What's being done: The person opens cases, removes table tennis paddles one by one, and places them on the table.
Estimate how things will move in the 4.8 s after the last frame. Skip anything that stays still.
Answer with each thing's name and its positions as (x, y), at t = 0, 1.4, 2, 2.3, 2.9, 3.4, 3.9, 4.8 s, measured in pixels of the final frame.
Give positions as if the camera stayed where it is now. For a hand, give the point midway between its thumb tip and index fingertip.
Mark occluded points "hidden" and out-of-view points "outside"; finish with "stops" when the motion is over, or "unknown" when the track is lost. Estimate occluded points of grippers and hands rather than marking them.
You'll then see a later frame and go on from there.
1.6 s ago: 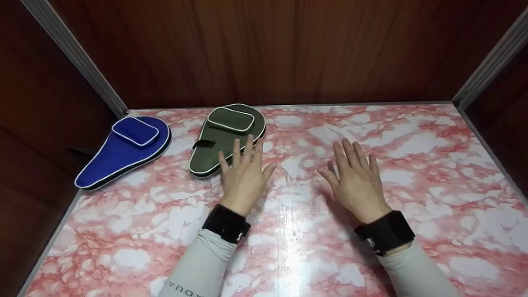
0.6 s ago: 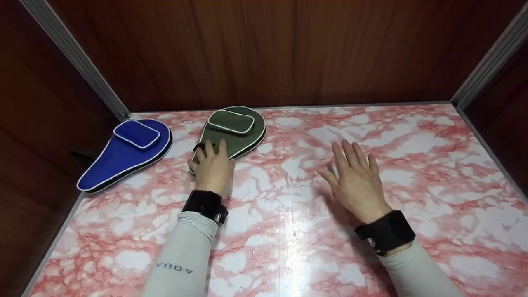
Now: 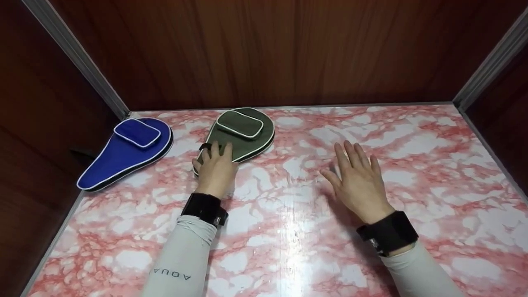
green paddle case: (235, 139) (283, 161) (291, 171) (291, 178) (290, 181) (290, 185) stops
left hand: (238, 150) (274, 171) (275, 181) (271, 183) (302, 163) (312, 176) (306, 181) (306, 182)
right hand: (334, 155) (329, 157) (328, 158) (326, 159) (325, 167) (337, 168) (334, 175) (340, 179)

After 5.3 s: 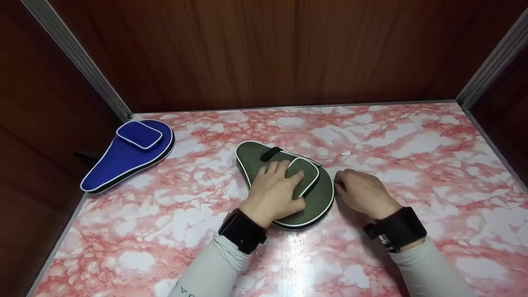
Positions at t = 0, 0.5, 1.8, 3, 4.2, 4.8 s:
left hand: (306, 182) (307, 182) (307, 182) (307, 206) (310, 197) (310, 197)
right hand: (343, 186) (343, 187) (342, 208) (348, 192) (349, 200) (344, 213)

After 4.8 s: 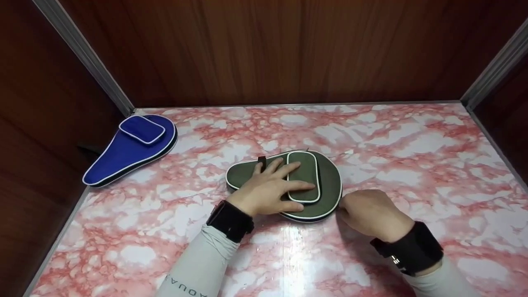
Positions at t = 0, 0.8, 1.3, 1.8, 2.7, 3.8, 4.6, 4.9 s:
green paddle case: (291, 183) (292, 179) (295, 180) (295, 181) (295, 181) (308, 173) stops
left hand: (312, 195) (315, 182) (305, 181) (307, 182) (307, 181) (314, 191) (323, 191) (323, 191)
right hand: (346, 211) (350, 200) (357, 191) (357, 195) (336, 207) (356, 170) (352, 164) (351, 167)

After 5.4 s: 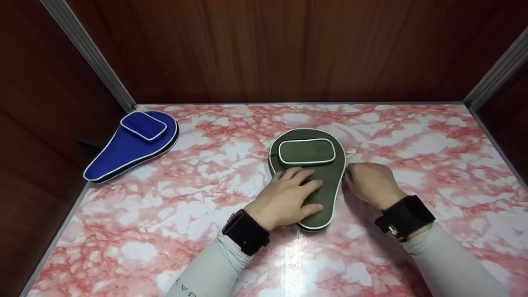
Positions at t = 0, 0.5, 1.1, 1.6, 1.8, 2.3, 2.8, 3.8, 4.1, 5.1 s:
green paddle case: (309, 172) (308, 173) (308, 173) (308, 173) (309, 173) (302, 171) (300, 168) stops
right hand: (354, 175) (349, 185) (345, 199) (343, 209) (343, 213) (352, 200) (355, 196) (353, 221) (344, 221) (322, 225)

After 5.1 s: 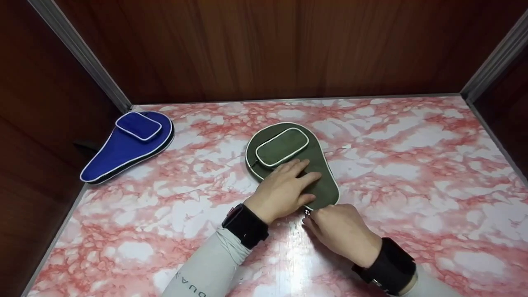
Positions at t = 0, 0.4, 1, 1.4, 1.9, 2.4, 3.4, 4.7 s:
green paddle case: (292, 165) (292, 164) (303, 167) (303, 168) (303, 168) (303, 166) (290, 171) (277, 172)
left hand: (321, 183) (320, 182) (325, 182) (321, 174) (317, 171) (315, 174) (263, 179) (246, 187)
right hand: (316, 220) (323, 216) (348, 180) (343, 173) (342, 173) (342, 175) (342, 175) (313, 192)

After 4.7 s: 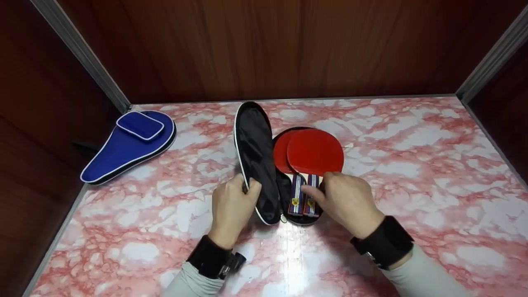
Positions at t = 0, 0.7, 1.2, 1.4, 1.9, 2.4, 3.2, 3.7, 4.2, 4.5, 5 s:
red table tennis paddle: (314, 160) (314, 160) (317, 160) (321, 159) (338, 151) (373, 131) (410, 121) (421, 123) stops
right hand: (320, 189) (322, 197) (332, 194) (341, 190) (358, 183) (390, 165) (422, 153) (435, 153) (437, 154) (439, 152) (407, 145)

